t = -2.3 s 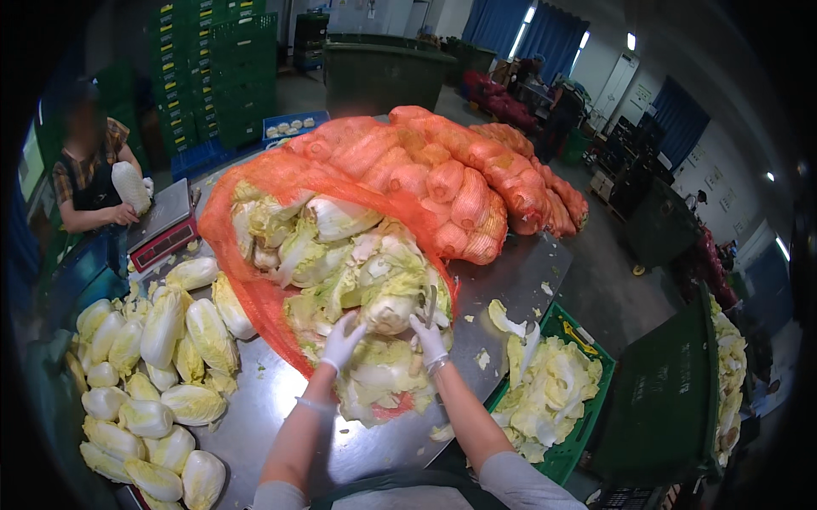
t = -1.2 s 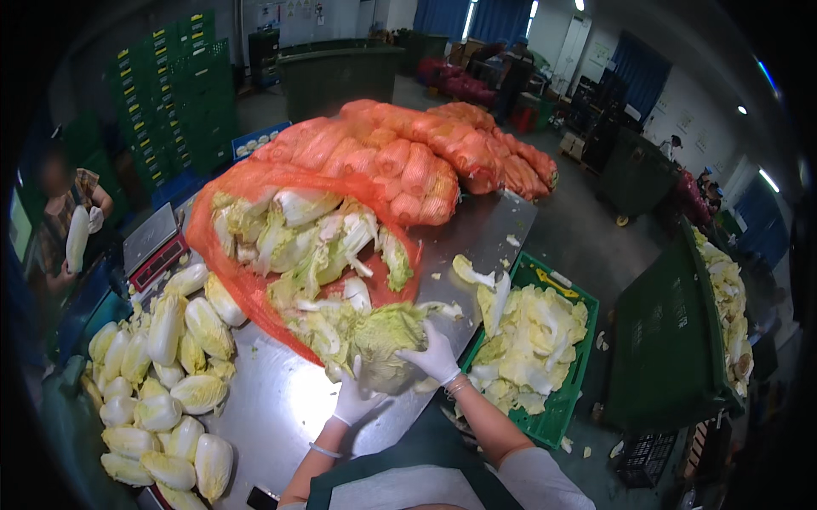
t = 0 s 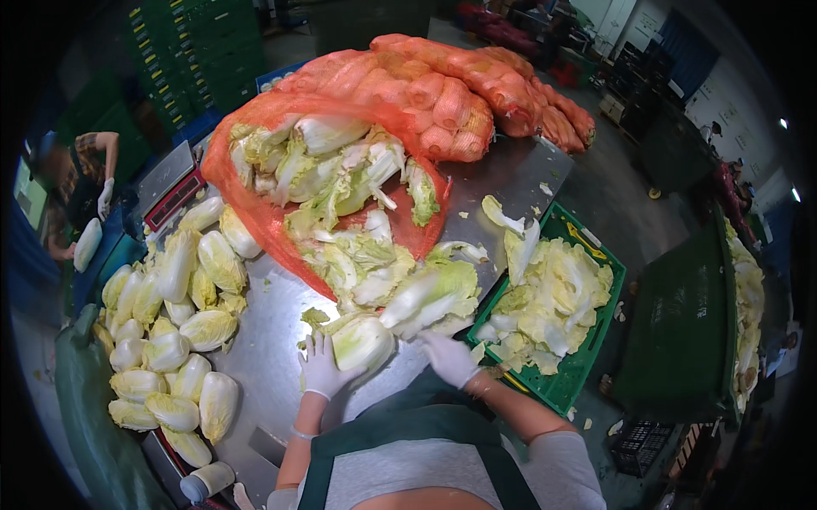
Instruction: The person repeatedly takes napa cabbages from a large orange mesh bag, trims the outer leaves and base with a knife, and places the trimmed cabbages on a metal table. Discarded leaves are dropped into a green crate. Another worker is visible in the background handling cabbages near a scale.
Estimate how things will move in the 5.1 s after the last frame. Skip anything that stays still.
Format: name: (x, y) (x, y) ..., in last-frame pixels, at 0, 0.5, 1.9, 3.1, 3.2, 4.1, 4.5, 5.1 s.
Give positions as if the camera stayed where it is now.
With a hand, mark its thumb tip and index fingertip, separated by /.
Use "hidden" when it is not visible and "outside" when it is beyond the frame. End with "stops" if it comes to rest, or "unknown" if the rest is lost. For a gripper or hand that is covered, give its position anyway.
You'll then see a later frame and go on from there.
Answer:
napa cabbage: (356, 344) (356, 349) (358, 336) (339, 366) (346, 355) (375, 330) (352, 326) (329, 345)
bunch of outer cabbage leaves: (431, 296) (431, 296) (426, 250) (498, 291) (539, 277) (558, 300) stops
left hand: (361, 371)/(323, 337) (364, 370)/(328, 340) (352, 325)/(331, 305) (325, 386)/(292, 343) (348, 386)/(319, 334) (374, 358)/(349, 318) (358, 334)/(316, 306) (266, 318)/(302, 297)
right hand: (427, 343)/(422, 331) (405, 355)/(402, 347) (395, 333)/(395, 321) (545, 306)/(548, 294) (563, 305)/(569, 296) (388, 351)/(387, 311) (393, 322)/(401, 302) (494, 309)/(494, 298)

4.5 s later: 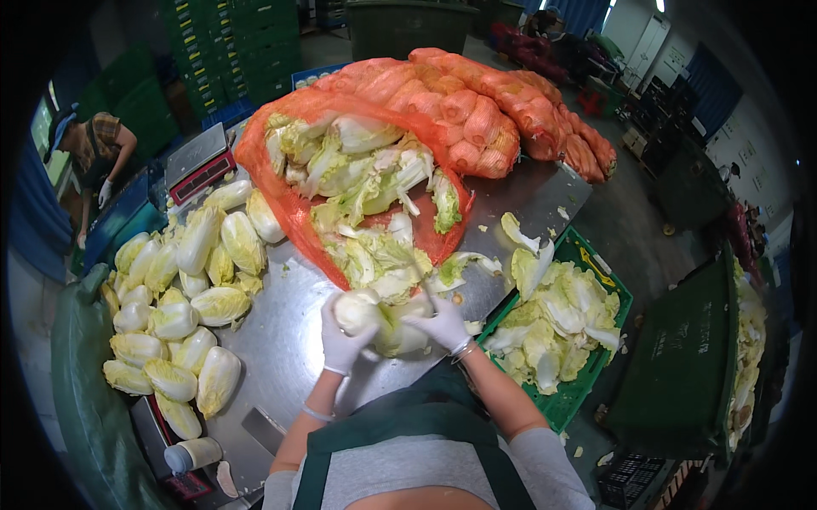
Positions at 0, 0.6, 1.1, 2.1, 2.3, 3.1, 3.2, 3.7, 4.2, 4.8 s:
napa cabbage: (368, 317) (343, 333) (364, 350) (357, 364) (361, 362) (344, 348) (348, 347) (384, 352) (416, 330) (366, 328)
small curved knife: hidden hidden hidden hidden hidden hidden hidden (418, 314) (400, 318) (376, 322)
left hand: (372, 326)/(335, 294) (285, 298)/(323, 283) (367, 358)/(340, 312) (351, 397)/(336, 333) (357, 388)/(345, 324) (317, 333)/(329, 305) (328, 337)/(339, 301) (367, 350)/(363, 329) (330, 340)/(328, 331) (352, 324)/(364, 306)
right hand: (408, 318)/(417, 301) (505, 320)/(507, 309) (385, 358)/(393, 326) (387, 376)/(384, 335) (387, 366)/(394, 335) (486, 286)/(501, 267) (448, 308)/(460, 277) (400, 345)/(389, 320) (444, 312)/(423, 300) (377, 337)/(389, 298)

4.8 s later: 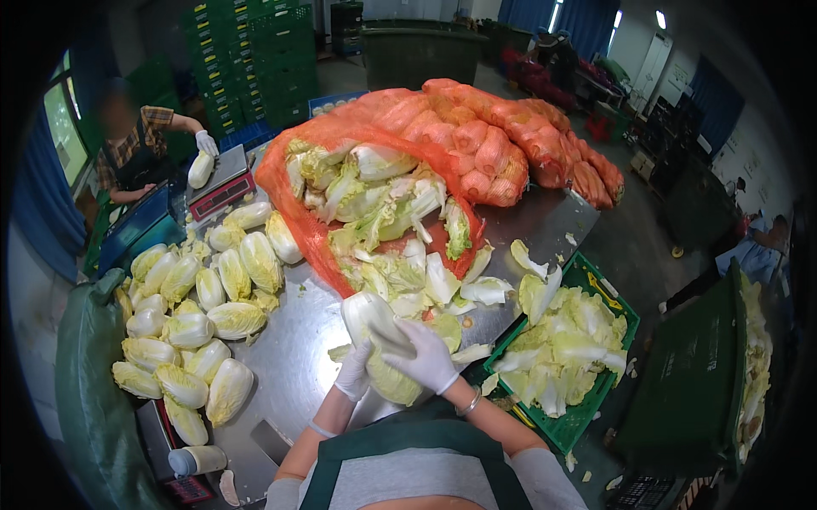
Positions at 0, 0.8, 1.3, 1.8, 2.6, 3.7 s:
napa cabbage: (380, 344) (375, 362) (377, 359) (378, 361) (340, 372) (350, 353)
small curved knife: (391, 339) (435, 301) (381, 342) (376, 348) (437, 288) hidden
left hand: (368, 339)/(379, 324) (358, 357)/(370, 338) (378, 369)/(373, 337) (387, 375)/(374, 344) (297, 369)/(353, 339) (353, 369)/(361, 329)
right hand: (391, 353)/(403, 316) (432, 327)/(435, 297) (396, 350)/(400, 314) (393, 354)/(396, 322) (444, 304)/(450, 283) (372, 357)/(382, 312)

